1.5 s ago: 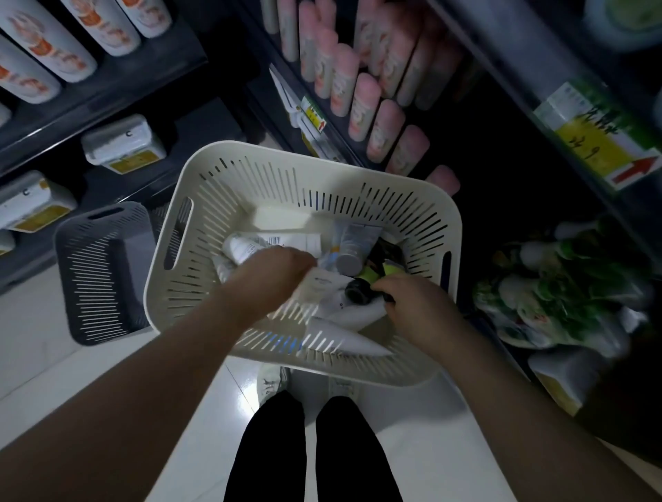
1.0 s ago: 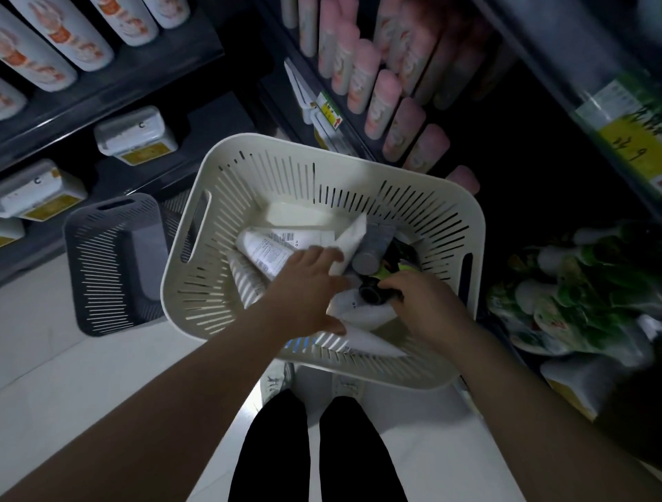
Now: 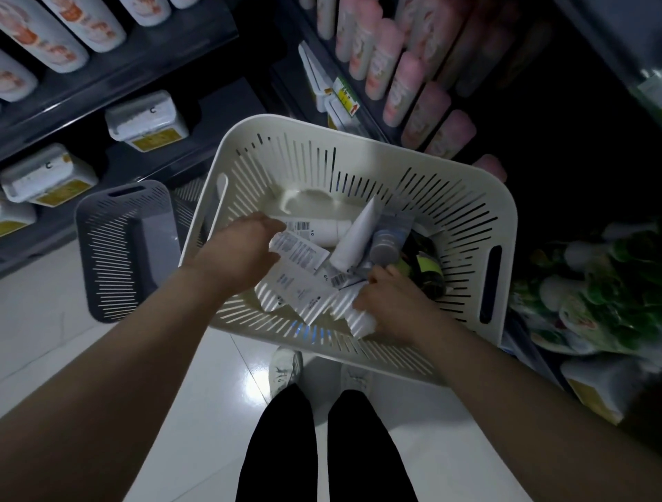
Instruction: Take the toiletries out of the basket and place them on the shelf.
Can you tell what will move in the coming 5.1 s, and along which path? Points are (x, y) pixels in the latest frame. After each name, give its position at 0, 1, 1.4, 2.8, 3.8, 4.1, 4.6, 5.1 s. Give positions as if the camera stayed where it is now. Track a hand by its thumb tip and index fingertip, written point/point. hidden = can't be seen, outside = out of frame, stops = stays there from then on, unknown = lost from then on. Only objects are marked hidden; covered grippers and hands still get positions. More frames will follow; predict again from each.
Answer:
tall white FLORAL tube: (352, 308) (456, 272) (443, 255) hidden hidden hidden hidden hidden
tall white FLORAL tube: (316, 300) (347, 299) (356, 297) outside hidden hidden hidden hidden
left hand: (277, 253)/(284, 223) (346, 285)/(351, 260) (351, 321)/(354, 289) unknown
right hand: (362, 329)/(356, 311) (422, 238)/(443, 223) (418, 251)/(434, 218) unknown

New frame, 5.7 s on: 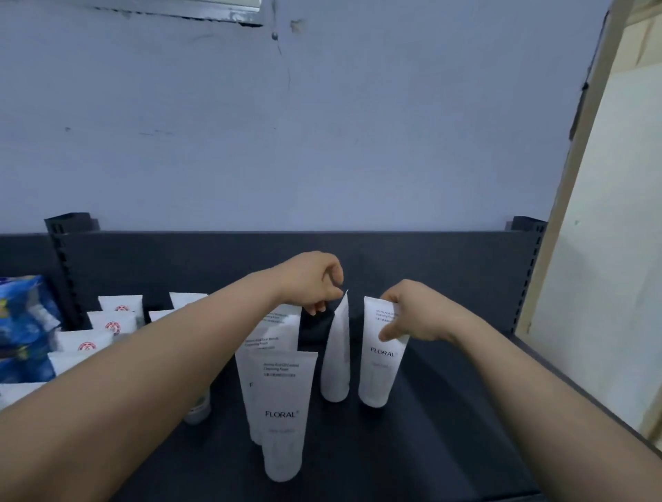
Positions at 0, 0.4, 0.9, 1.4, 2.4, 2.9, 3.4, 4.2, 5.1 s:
tall white FLORAL tube: (383, 352) (388, 352) (396, 349) (353, 354) (346, 352) stops
tall white FLORAL tube: (337, 349) (341, 351) (335, 334) (318, 318) stops
left hand: (337, 288)/(339, 284) (333, 314)/(349, 307) (339, 294)/(336, 290) (325, 275)/(321, 276) outside unknown
right hand: (381, 339)/(391, 328) (386, 336)/(391, 330) (396, 335)/(404, 327) (351, 337)/(363, 323) outside/(1, 412) unknown

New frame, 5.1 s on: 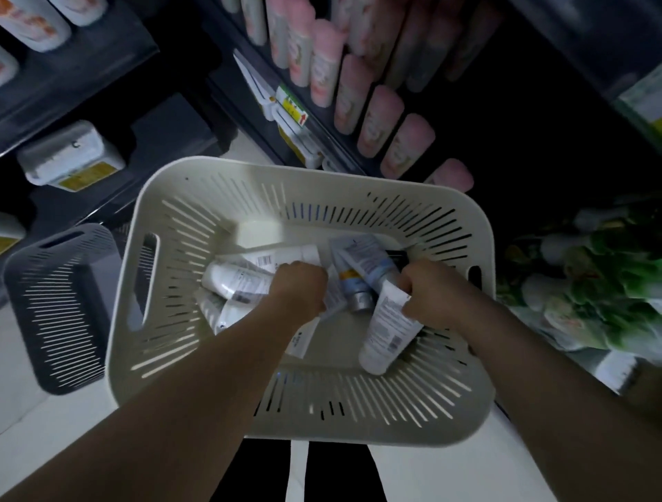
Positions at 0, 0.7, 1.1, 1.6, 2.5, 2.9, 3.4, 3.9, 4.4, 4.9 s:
tall white FLORAL tube: (248, 282) (302, 275) (226, 276) (222, 280) (176, 219) hidden hidden hidden hidden hidden
tall white FLORAL tube: (277, 259) (277, 259) (277, 259) (278, 263) (444, 137) hidden hidden hidden hidden hidden
short white tube with blue logo: (389, 328) (364, 334) stops
pale blue tube with silver cap: (370, 262) (364, 262) (352, 244) (362, 257) stops
left hand: (319, 299)/(317, 278) (298, 270)/(280, 261) (218, 263)/(196, 252) (212, 282)/(193, 264) (107, 154)/(103, 46) unknown
right hand: (406, 299)/(409, 301) (390, 267)/(380, 267) (345, 264)/(336, 259) (300, 273)/(291, 244) (443, 304)/(480, 173) unknown

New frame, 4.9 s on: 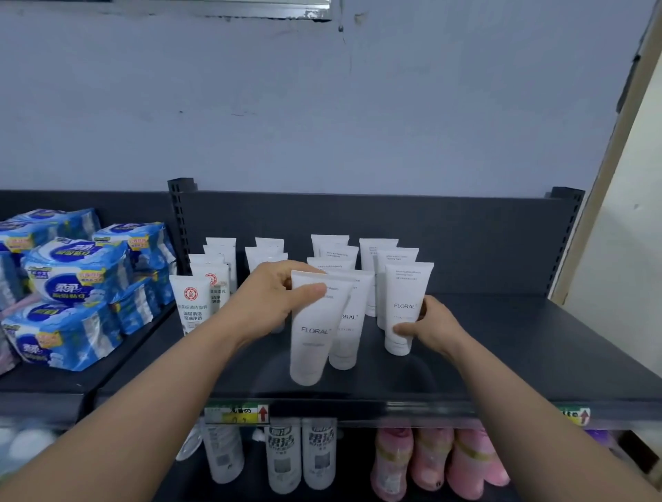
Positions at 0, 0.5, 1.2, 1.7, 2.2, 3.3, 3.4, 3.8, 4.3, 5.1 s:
tall white FLORAL tube: (316, 328) (404, 327) stops
tall white FLORAL tube: (404, 306) (416, 269) stops
left hand: (326, 285)/(330, 281) (411, 290)/(406, 284) (407, 275)/(398, 261) (204, 325)/(194, 305) outside outside outside outside outside outside
right hand: (396, 331)/(407, 309) (453, 323)/(461, 286) (454, 308)/(456, 271) (249, 309)/(244, 265) outside outside outside outside outside outside

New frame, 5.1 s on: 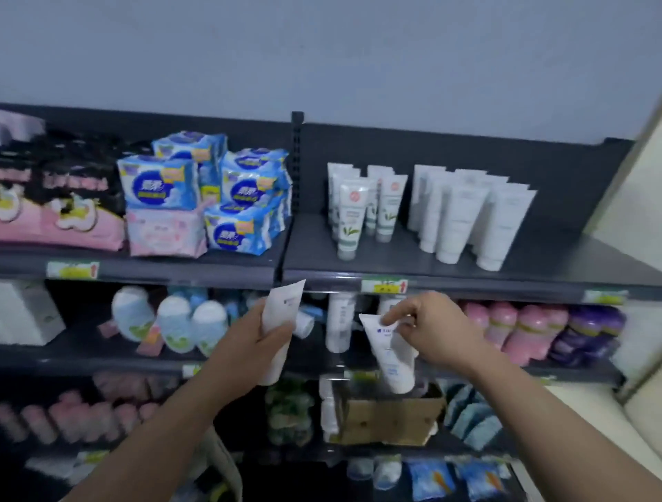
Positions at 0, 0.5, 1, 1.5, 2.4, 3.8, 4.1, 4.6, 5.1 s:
short white tube with blue logo: (391, 352) (592, 252) (618, 225) (583, 229) (543, 226) hidden hidden hidden hidden
short white tube with blue logo: (278, 331) (552, 233) (604, 192) (553, 208) (535, 200) stops
left hand: (290, 320)/(290, 306) (550, 222)/(555, 207) (595, 186)/(585, 177) (547, 198)/(540, 189) (524, 179)/(520, 185) (321, 318)/(294, 314) (120, 463)/(102, 459) outside outside
right hand: (405, 322)/(380, 325) (620, 227)/(621, 227) (639, 202)/(643, 202) (600, 210)/(601, 208) (563, 205)/(563, 203) (360, 287)/(337, 262) (210, 402)/(210, 391) outside/(151, 501) outside

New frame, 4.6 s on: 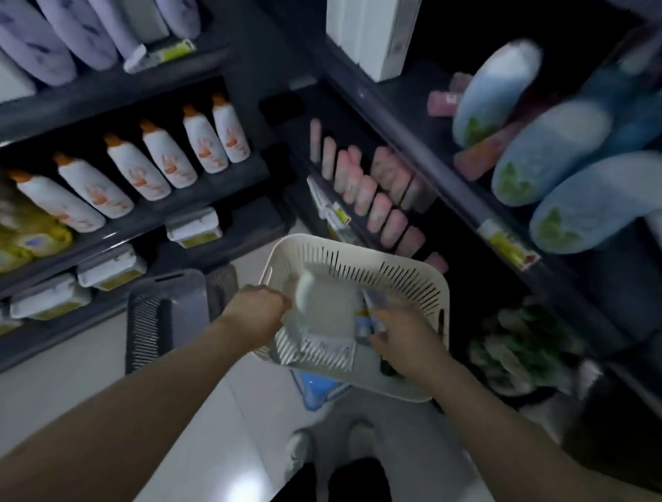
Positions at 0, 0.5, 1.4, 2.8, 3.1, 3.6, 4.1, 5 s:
short white tube with blue print: (287, 345) (289, 345) (300, 311) hidden hidden hidden hidden hidden
left hand: (282, 317)/(290, 302) (278, 320)/(277, 321) (288, 305)/(289, 302) unknown
right hand: (370, 328)/(370, 321) (341, 334)/(339, 316) (332, 357)/(337, 345) unknown

